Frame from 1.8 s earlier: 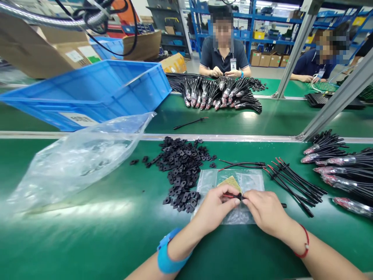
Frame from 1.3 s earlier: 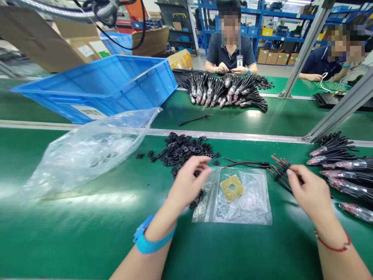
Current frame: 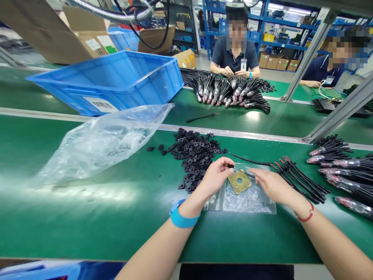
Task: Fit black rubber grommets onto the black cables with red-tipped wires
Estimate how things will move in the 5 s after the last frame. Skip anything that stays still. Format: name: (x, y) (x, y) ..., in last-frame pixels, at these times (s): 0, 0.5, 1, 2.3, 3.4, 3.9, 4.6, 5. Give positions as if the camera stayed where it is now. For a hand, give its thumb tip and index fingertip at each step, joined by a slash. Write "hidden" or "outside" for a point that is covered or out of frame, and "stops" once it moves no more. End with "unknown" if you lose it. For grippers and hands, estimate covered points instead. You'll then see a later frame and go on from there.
black cable with red-tipped wires: (256, 176) (259, 179) (263, 175) (264, 184) (264, 187) (265, 186) (304, 173) hidden
black rubber grommet: (231, 166) (234, 164) (240, 171) (247, 182) (249, 185) (252, 184) (289, 161) hidden
left hand: (234, 171)/(234, 166) (237, 168)/(235, 163) (242, 172)/(241, 168) (250, 186)/(243, 184) (248, 190)/(249, 186) (248, 189)/(252, 180) (216, 158)/(216, 157) (212, 161)/(215, 160)
right hand: (261, 178)/(248, 172) (259, 180)/(249, 178) (262, 180)/(252, 176) (259, 188)/(255, 190) (254, 190)/(252, 194) (256, 187)/(258, 195) (292, 162)/(288, 160) (246, 158)/(245, 158)

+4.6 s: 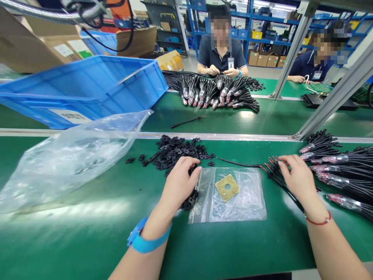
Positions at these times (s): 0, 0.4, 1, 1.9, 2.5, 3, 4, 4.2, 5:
black cable with red-tipped wires: (240, 164) (236, 164) (239, 188) (248, 192) (242, 185) (242, 189) (240, 196) (240, 198) (243, 194)
black rubber grommet: hidden hidden hidden (215, 170) (224, 177) (229, 182) (232, 193) (234, 198) (236, 193)
left hand: (199, 167)/(200, 165) (197, 170)/(201, 168) (206, 169)/(213, 166) (216, 174)/(219, 169) (223, 182)/(228, 175) (226, 182)/(233, 179) (230, 198)/(228, 198) (231, 203)/(231, 205) (234, 196)/(236, 196)
right hand: (280, 164)/(277, 162) (235, 162)/(234, 163) (241, 191)/(237, 192) (246, 191)/(238, 189) (245, 189)/(237, 185) (242, 192)/(235, 188) (241, 198)/(242, 209) (242, 194)/(246, 209) (239, 195)/(238, 206)

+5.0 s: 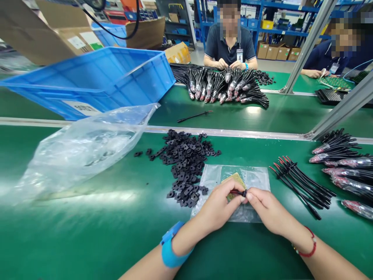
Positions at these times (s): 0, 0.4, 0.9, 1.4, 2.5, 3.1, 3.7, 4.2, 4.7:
black cable with red-tipped wires: (252, 196) (252, 196) (256, 197) (310, 175) hidden hidden hidden hidden hidden
black rubber grommet: (244, 194) (244, 193) (247, 195) (298, 162) hidden hidden hidden hidden hidden
bundle of black cables: hidden hidden hidden hidden hidden (214, 79) (219, 85) (232, 81) (271, 110)
left hand: (242, 197)/(244, 197) (241, 198)/(243, 194) (242, 196)/(244, 197) (236, 188)/(241, 181) (157, 152)/(158, 152) (157, 155)/(162, 155) (161, 158)/(164, 157) (162, 156)/(166, 156) (164, 155)/(167, 155)
right hand: (247, 196)/(245, 207) (251, 198)/(248, 202) (249, 200)/(248, 205) (302, 165)/(300, 166) (266, 125)/(266, 123) unknown

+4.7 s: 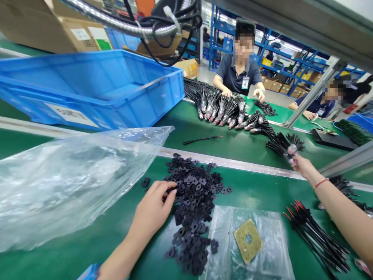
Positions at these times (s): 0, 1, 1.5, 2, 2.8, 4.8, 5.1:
bundle of black cables: (287, 149) (301, 161) (291, 149) (299, 157) (314, 172) (315, 170) hidden
bundle of black cables: hidden (281, 150) (281, 150) (286, 154) (299, 167) (301, 170) hidden
bundle of black cables: hidden hidden (270, 138) (280, 148) (295, 159) (319, 158) (319, 158)
bundle of black cables: hidden hidden hidden hidden (274, 149) (274, 145) (314, 157)
left hand: (174, 190)/(176, 189) (173, 189)/(174, 186) (259, 149)/(254, 142) (291, 160)/(286, 159) (267, 143)/(272, 139) (279, 151)/(276, 151) (326, 173)/(318, 161)
right hand: (292, 154)/(292, 155) (295, 161)/(298, 160) (284, 148)/(285, 147) unknown

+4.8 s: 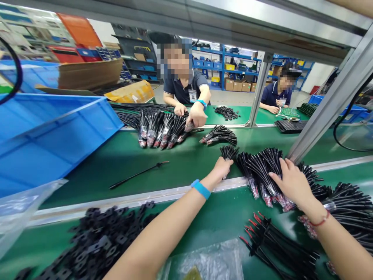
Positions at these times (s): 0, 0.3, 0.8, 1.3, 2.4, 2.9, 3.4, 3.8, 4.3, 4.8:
bundle of black cables: (227, 157) (267, 159) (274, 168) (280, 169) (281, 175) (281, 175) (281, 175) (281, 175) (281, 175) hidden
bundle of black cables: hidden (217, 147) (238, 156) (240, 167) (264, 179) (264, 179) (264, 179) (264, 179) (264, 179) hidden
bundle of black cables: hidden hidden hidden (202, 153) (231, 176) (232, 187) (230, 189) (252, 189) (250, 180) (271, 158)
bundle of black cables: hidden hidden hidden hidden (210, 166) (212, 166) (219, 172) (226, 179) (231, 191) (231, 191)
bundle of black cables: hidden hidden hidden hidden hidden hidden (205, 144) (201, 150) (210, 159) (219, 152)
left hand: (235, 162)/(233, 161) (278, 177)/(271, 163) (234, 163)/(232, 151) (223, 168)/(230, 161) (227, 189)/(224, 181) (221, 174)/(215, 178) unknown
right hand: (273, 172)/(282, 159) (284, 161)/(294, 144) (269, 171)/(274, 153) (257, 175)/(253, 156) (233, 191)/(228, 178) (225, 168)/(223, 157) (216, 155)/(218, 151) (267, 204)/(258, 196) (255, 212)/(255, 192) (276, 183)/(283, 161)

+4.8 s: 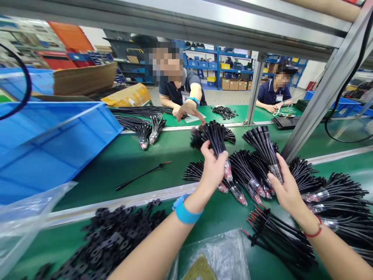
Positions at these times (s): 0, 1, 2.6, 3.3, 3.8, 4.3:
bundle of black cables: (266, 153) (255, 167) hidden hidden hidden hidden
bundle of black cables: (201, 174) (194, 174) (251, 165) (244, 169) (244, 165) (249, 165)
bundle of black cables: (227, 135) (227, 135) (227, 135) (217, 149) (201, 140) (211, 198)
left hand: (224, 154)/(211, 142) (203, 173)/(201, 175) (261, 168)/(244, 150) (222, 147)/(219, 146) (203, 143)/(204, 145) (219, 204)/(216, 194)
right hand: (271, 176)/(277, 155) (209, 160)/(213, 151) (268, 171)/(278, 157) (247, 183)/(250, 164) (245, 177)/(250, 160) (245, 174)/(258, 156)

